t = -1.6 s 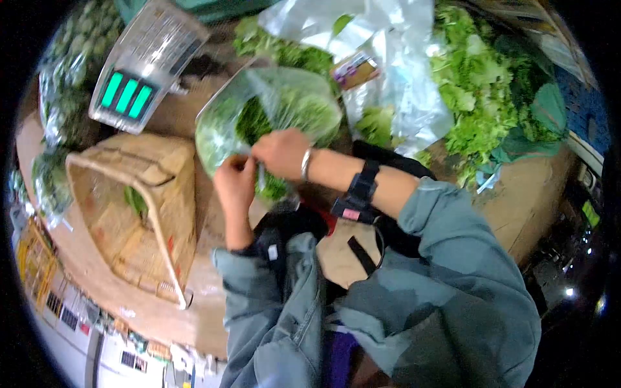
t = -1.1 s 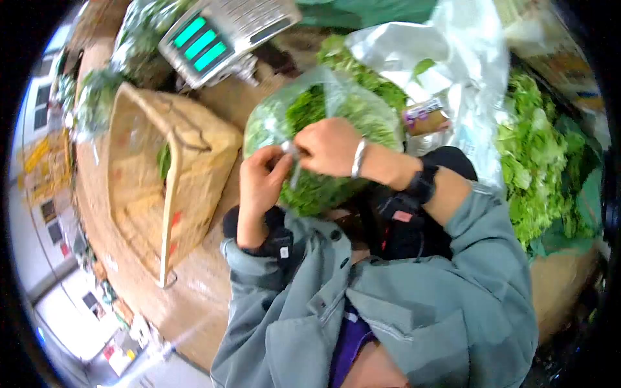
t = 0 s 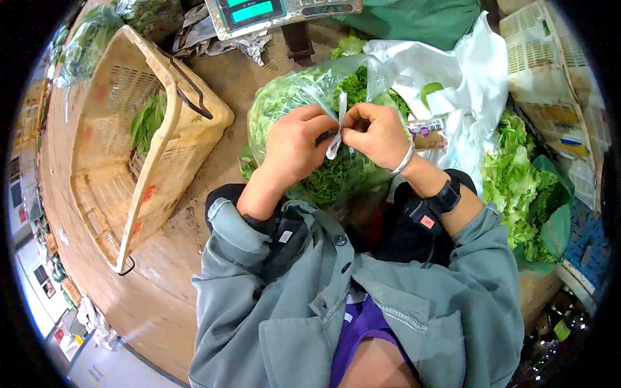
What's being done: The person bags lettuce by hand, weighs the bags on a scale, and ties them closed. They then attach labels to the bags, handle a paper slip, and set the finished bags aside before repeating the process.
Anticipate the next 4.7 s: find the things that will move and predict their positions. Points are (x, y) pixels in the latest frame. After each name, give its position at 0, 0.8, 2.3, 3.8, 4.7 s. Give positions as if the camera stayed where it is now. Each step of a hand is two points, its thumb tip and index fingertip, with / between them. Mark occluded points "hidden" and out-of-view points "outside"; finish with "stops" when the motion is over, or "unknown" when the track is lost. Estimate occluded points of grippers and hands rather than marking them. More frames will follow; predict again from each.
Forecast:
clear handled bag full of lettuce: (325, 126) (336, 127) (353, 132) (367, 133) (339, 141)
left hand: (328, 137)/(332, 126) (332, 139)/(332, 131) (334, 144)/(334, 140) (334, 153)/(335, 142) (328, 146)/(328, 141)
right hand: (344, 132)/(348, 127) (346, 138)/(346, 130) (343, 137)/(346, 131) (346, 147)/(344, 136) (344, 146)/(344, 136)

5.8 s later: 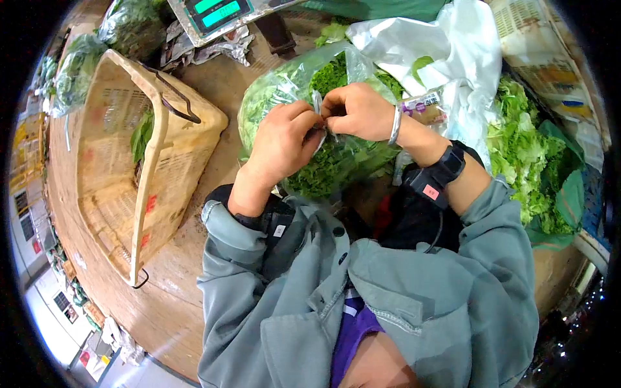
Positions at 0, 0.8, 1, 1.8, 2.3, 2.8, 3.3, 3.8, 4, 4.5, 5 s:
clear handled bag full of lettuce: (318, 118) (318, 116) (330, 119) (330, 113) (327, 109) (323, 109) (331, 108) (322, 109) (327, 111) (311, 119) (339, 123)
left hand: (316, 131)/(319, 119) (311, 130)/(314, 121) (315, 132)/(322, 121) (305, 137)/(303, 135) (306, 137)/(304, 133) (294, 135)/(295, 130) (298, 142)/(304, 131) (299, 140)/(302, 133) (301, 137)/(302, 132) (305, 146)/(303, 137) (306, 143)/(302, 138)
right hand: (330, 121)/(329, 114) (327, 124)/(326, 115) (325, 131)/(328, 117) (306, 118)/(309, 112) (306, 135)/(301, 121) (295, 125)/(293, 115) (305, 140)/(304, 125) (320, 134)/(316, 127) (312, 125)/(306, 119) (315, 126)/(316, 118) (308, 121)/(315, 116)

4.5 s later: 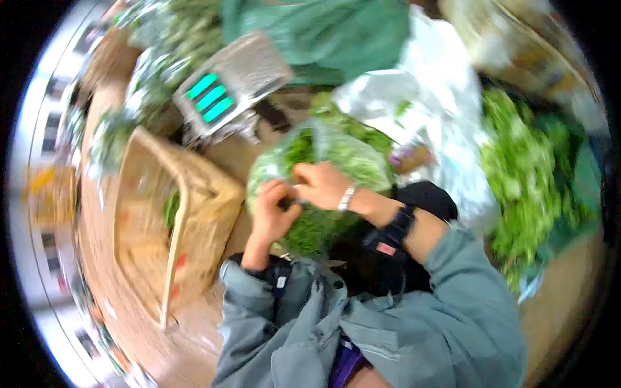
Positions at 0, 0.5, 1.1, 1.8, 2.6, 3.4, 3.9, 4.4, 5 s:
clear handled bag full of lettuce: (320, 179) (344, 182) (321, 192) (313, 198) stops
clear plastic bag: hidden hidden (446, 97) (446, 97) (446, 76) (209, 291) (192, 336) (203, 321) (205, 326)
beige plastic crate: (175, 223) (175, 223) (175, 223) (167, 200) (173, 207) (164, 255) stops
left hand: (308, 199)/(306, 192) (309, 197)/(305, 193) (287, 207)/(292, 196) (185, 215)/(188, 198) (194, 265)/(194, 256) (217, 319)/(154, 243) (160, 327)/(166, 325) (178, 319)/(185, 309) (193, 326)/(199, 315)
right hand: (315, 183)/(316, 177) (309, 179)/(316, 175) (297, 197)/(301, 197) (443, 168)/(428, 166) (472, 81)/(475, 83) (220, 326)/(200, 305) (184, 318)/(186, 305) (194, 329)/(192, 324) (203, 311)/(209, 308)

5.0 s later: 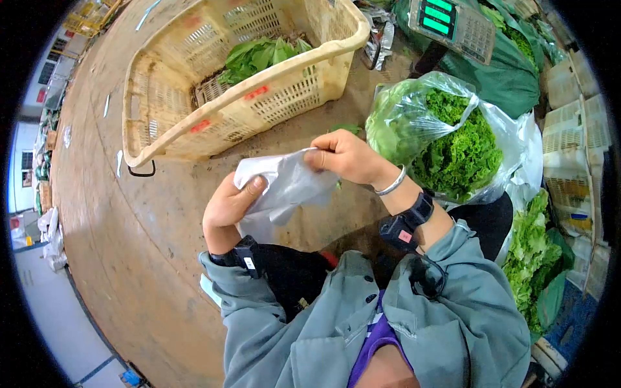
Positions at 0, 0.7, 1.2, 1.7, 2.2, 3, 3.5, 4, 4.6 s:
clear plastic bag: (286, 186) (294, 160) (308, 154) (312, 158) (307, 147) (330, 145) (333, 148) (288, 170) (261, 187)
left hand: (263, 177)/(275, 166) (306, 161)/(303, 159) (299, 176)/(295, 170) (295, 159)/(287, 148) (313, 158)/(306, 153) (308, 159)/(307, 154) (309, 162)/(311, 157) (272, 167)/(277, 163) (219, 174)/(220, 166)
right hand: (309, 159)/(310, 162) (297, 143)/(297, 151) (303, 143)/(300, 147) (299, 144)/(301, 152) (301, 141)/(297, 146) (307, 146)/(295, 157) (303, 153)/(308, 170) (337, 119)/(331, 120) (295, 189)/(286, 144)

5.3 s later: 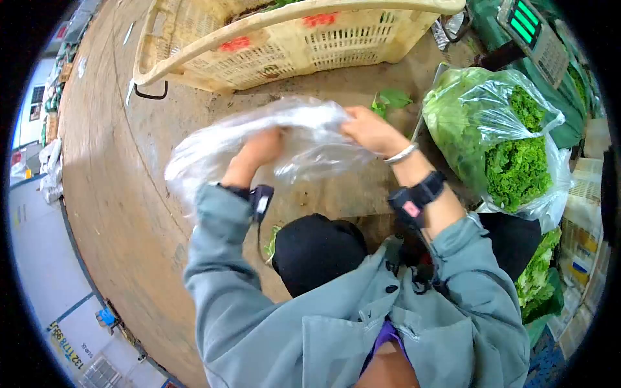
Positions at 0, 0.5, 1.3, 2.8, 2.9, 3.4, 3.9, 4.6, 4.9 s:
clear plastic bag: (267, 141) (344, 123) (362, 177) (314, 205) (350, 175) (340, 153) (319, 163) (339, 153) (341, 158)
green lettuce bunch: (516, 172) (516, 172) (516, 172) (378, 126) (333, 154) (366, 142) (361, 152) stops
small lettuce piece: hidden hidden hidden (441, 244) (422, 241) (422, 241) (422, 241) (421, 233) (442, 246)
left hand: (283, 140)/(281, 133) (315, 132)/(302, 128) (309, 205)/(320, 171) (280, 140)/(296, 139) (286, 153)/(303, 152) (249, 192)/(258, 174) (231, 208)/(227, 186) (259, 196)/(253, 171) (261, 199)/(261, 178)
right hand: (354, 126)/(347, 128) (343, 175)/(326, 148) (363, 173)/(362, 176) (412, 157)/(427, 101) (362, 164)/(347, 130) (349, 144)/(330, 132) (462, 187)/(471, 152) (425, 233)/(425, 227) (452, 241)/(454, 217)

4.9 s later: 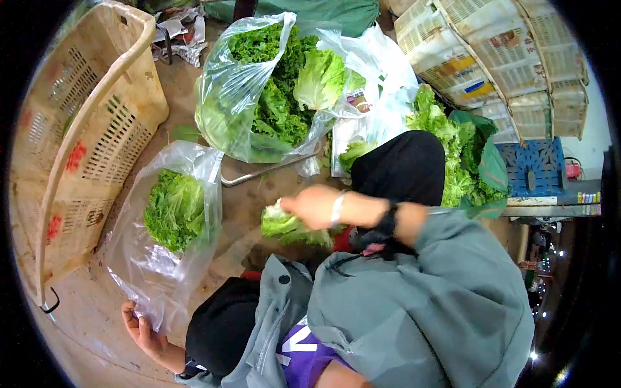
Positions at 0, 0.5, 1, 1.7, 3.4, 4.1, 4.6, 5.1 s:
clear handled bag full of lettuce: (272, 89) (272, 89) (272, 89) (252, 94) (249, 104) (231, 123) stops
clear plastic bag: (167, 233) (166, 229) (223, 120) (223, 120) (223, 120) (146, 300) (131, 297) (145, 263)
small lettuce piece: (291, 225) (328, 91) (480, 78) hidden hidden hidden hidden hidden
lettuce head with pale stem: hidden hidden hidden (255, 73) (339, 61) (168, 213) (161, 264) (149, 270)
left hand: (142, 316)/(132, 300) (133, 323)/(115, 308) (315, 97)/(322, 71) (192, 20)/(189, 10) (205, 28)/(214, 18) (114, 295)/(116, 282) (113, 352)/(97, 313) (121, 360)/(107, 329)
right hand: (314, 204)/(293, 186) (333, 74)/(322, 53) (495, 103)/(496, 101) (246, 74)/(229, 39) (396, 55)/(393, 40) (181, 196)/(168, 171) (149, 246)/(154, 234) (158, 273)/(147, 254)

